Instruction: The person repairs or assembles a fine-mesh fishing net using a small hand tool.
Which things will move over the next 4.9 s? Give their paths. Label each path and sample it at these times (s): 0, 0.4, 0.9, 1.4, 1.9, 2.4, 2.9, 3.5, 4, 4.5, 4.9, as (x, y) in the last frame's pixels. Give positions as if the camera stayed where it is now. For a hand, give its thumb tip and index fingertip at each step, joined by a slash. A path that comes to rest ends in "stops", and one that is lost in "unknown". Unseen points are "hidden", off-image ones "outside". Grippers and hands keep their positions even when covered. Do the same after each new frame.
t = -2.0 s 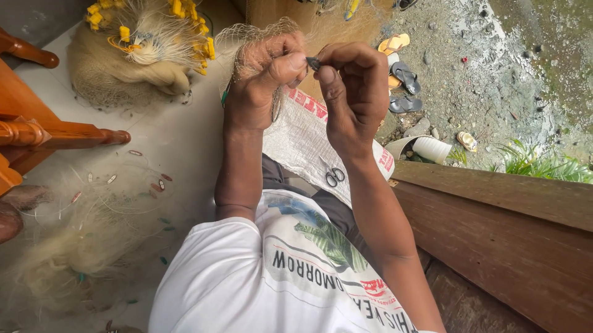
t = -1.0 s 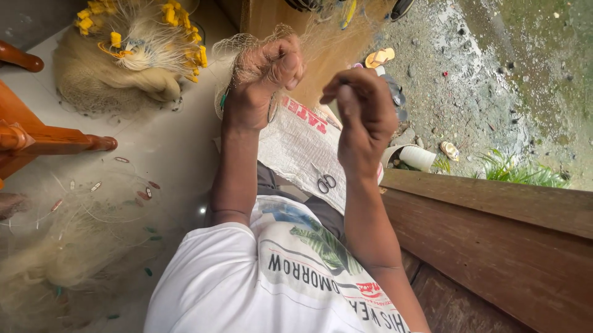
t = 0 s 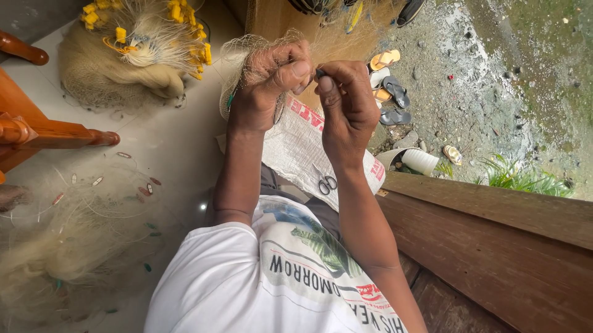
fine-mesh fishing net: (246, 57) (246, 58) (254, 59) (250, 56) (246, 52) (254, 51) (247, 59) (237, 59) (246, 64) (249, 75) (251, 71)
black netting needle: (320, 73) (315, 78) (337, 78) (336, 69) (327, 65) (316, 68) (402, 95) (357, 119) (335, 131) (319, 143) (323, 151)
left hand: (304, 66)/(299, 85) (303, 69)/(298, 86) (320, 72)/(311, 91) (313, 58)/(302, 77) (308, 52)/(301, 71) (322, 56)/(315, 73) (299, 67)/(300, 72) (297, 70)/(308, 77) (300, 79)/(301, 83) (312, 92)/(312, 94) (307, 88)/(310, 90)
right hand: (323, 79)/(318, 72) (321, 85)/(321, 79) (338, 94)/(371, 64) (356, 73)/(371, 56) (352, 65)/(350, 57) (316, 90)/(333, 54) (433, 118)/(435, 106) (336, 93)/(336, 93) (317, 120)/(316, 121) (304, 133)/(302, 131) (307, 140)/(304, 138)

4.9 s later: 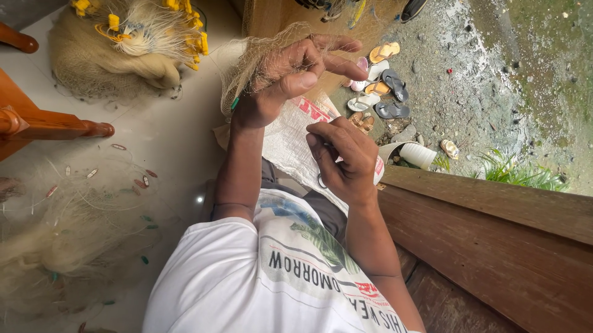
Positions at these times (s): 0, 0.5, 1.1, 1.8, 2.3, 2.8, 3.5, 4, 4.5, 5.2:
fine-mesh fishing net: (256, 61) (250, 61) (209, 80) (230, 69) (222, 69) (229, 66) (247, 68) (242, 60) (244, 58) (250, 54)
black netting needle: (327, 145) (323, 155) (293, 175) (306, 165) (338, 125) (343, 68) (316, 81) (277, 117) hidden hidden
left hand: (314, 79)/(317, 82) (306, 80)/(309, 83) (268, 98)/(283, 108) (289, 75)/(274, 70) (286, 70)/(268, 69) (299, 76)/(281, 79) (308, 81)/(295, 83) (287, 69)/(276, 61) (300, 73)/(274, 60) (287, 48)/(291, 53)
right hand: (311, 133)/(308, 131) (307, 145)/(304, 143) (287, 156)/(278, 157) (293, 141)/(293, 137) (327, 128)/(335, 97) (346, 70)/(329, 57) (310, 84)/(299, 83) (264, 166)/(251, 164) (342, 95)/(339, 78) (317, 111)/(310, 89)

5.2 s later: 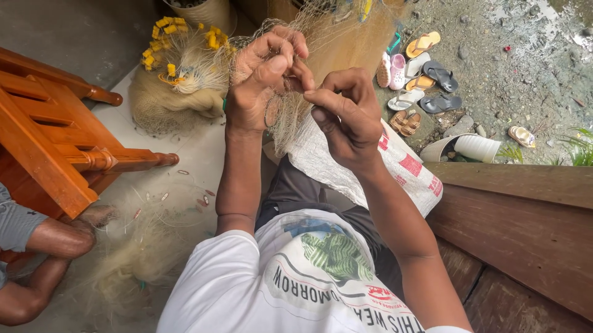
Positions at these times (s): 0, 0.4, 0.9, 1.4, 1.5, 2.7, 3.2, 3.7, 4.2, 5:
fine-mesh fishing net: (254, 72) (250, 69) (245, 72) (241, 73) (239, 73) (237, 82) (231, 90) (216, 90) (215, 84) (233, 67)
black netting needle: hidden (321, 144) (323, 144) (328, 112) (328, 118) (322, 155) (353, 142) (343, 101) (332, 55) (354, 43)
left hand: (283, 60)/(291, 64) (296, 74)/(293, 77) (301, 72)/(291, 77) (293, 71)/(285, 80) (290, 71)/(282, 80) (300, 94)/(283, 104) (282, 106)/(270, 105) (273, 96)/(264, 98) (267, 83)/(268, 85) (300, 61)/(278, 62)
right hand: (317, 110)/(309, 92) (304, 154)/(299, 167) (317, 204)/(314, 202) (316, 109)/(315, 103) (313, 112)/(311, 111) (308, 144)/(306, 145) (338, 142)/(337, 143) (325, 123)/(324, 126) (306, 63)/(312, 66) (333, 61)/(343, 69)

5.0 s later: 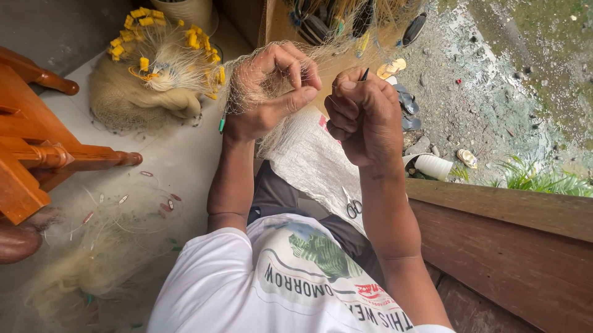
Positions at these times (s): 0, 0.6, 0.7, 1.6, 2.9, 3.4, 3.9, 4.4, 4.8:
fine-mesh fishing net: (250, 85) (241, 93) (242, 93) (236, 76) (261, 73) (256, 72) (257, 69) (254, 64) (250, 65)
black netting needle: (363, 76) (347, 124) (350, 111) (308, 84) (385, 132) (365, 104) (352, 85) (406, 102) hidden
left hand: (316, 87)/(295, 86) (303, 90)/(288, 91) (302, 88)/(285, 91) (283, 86)/(274, 77) (309, 88)/(300, 79) (302, 90)/(293, 77) (304, 86)/(296, 74) (300, 84)/(295, 69) (301, 82)/(291, 68)
right hand: (342, 89)/(350, 97) (316, 122)/(320, 127) (319, 107)/(321, 116) (315, 84)/(311, 76) (403, 152)/(403, 142) (335, 98)/(329, 85) (330, 79)/(332, 87) (421, 100)/(391, 69) (348, 151)/(343, 153)

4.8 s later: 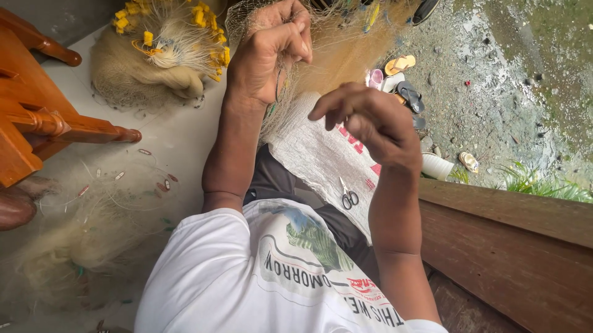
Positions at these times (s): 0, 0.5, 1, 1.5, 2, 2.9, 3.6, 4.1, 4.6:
fine-mesh fishing net: (252, 26) (253, 19) (254, 21) (255, 20) (258, 25) (263, 28) (289, 80) (291, 80) (299, 81)
black netting needle: hidden hidden hidden (318, 59) (326, 61) (329, 61) (330, 55) (340, 59) (335, 46)
left hand: (305, 50)/(296, 34) (304, 42)/(293, 29) (306, 45)/(286, 29) (303, 47)/(288, 38) (311, 47)/(294, 43) (312, 52)/(297, 54) (315, 53)/(293, 49) (318, 48)/(289, 43) (319, 53)/(297, 47)
right hand: (348, 122)/(342, 126) (342, 81)/(325, 80) (373, 80)/(350, 82) (316, 68)/(313, 49) (325, 69)/(331, 59) (327, 69)/(331, 52) (338, 58)/(339, 61) (337, 56)/(339, 57) (331, 58)/(336, 33)

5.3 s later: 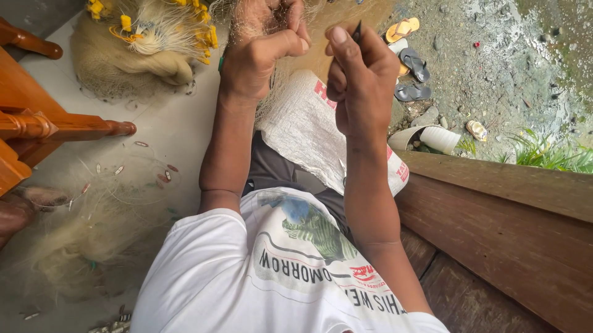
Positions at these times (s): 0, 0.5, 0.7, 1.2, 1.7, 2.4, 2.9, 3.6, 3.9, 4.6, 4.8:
fine-mesh fishing net: (252, 22) (252, 20) (251, 21) (252, 36) (252, 39) (248, 39) (244, 34) (222, 18) (216, 18) (210, 16) (209, 15)
black netting needle: (357, 34) (353, 34) (354, 37) (355, 38) (347, 60) (344, 81) (341, 76) (329, 33) (329, 33) (297, 69) (290, 75)
left hand: (303, 46)/(289, 33) (296, 41)/(286, 30) (314, 32)/(285, 32) (314, 47)/(285, 30) (305, 52)/(285, 33) (298, 49)/(281, 35) (296, 44)/(275, 32) (278, 36)/(254, 26) (278, 38)/(248, 21) (264, 45)/(244, 25) (264, 44)/(241, 30)
right hand: (336, 34)/(331, 42) (331, 34)/(330, 41) (331, 37)/(330, 42) (334, 37)/(333, 48) (317, 62)/(318, 56) (320, 84)/(320, 91) (320, 79)/(316, 84) (308, 20)/(304, 31) (309, 23)/(304, 37) (270, 64)/(272, 67) (262, 70)/(261, 61)

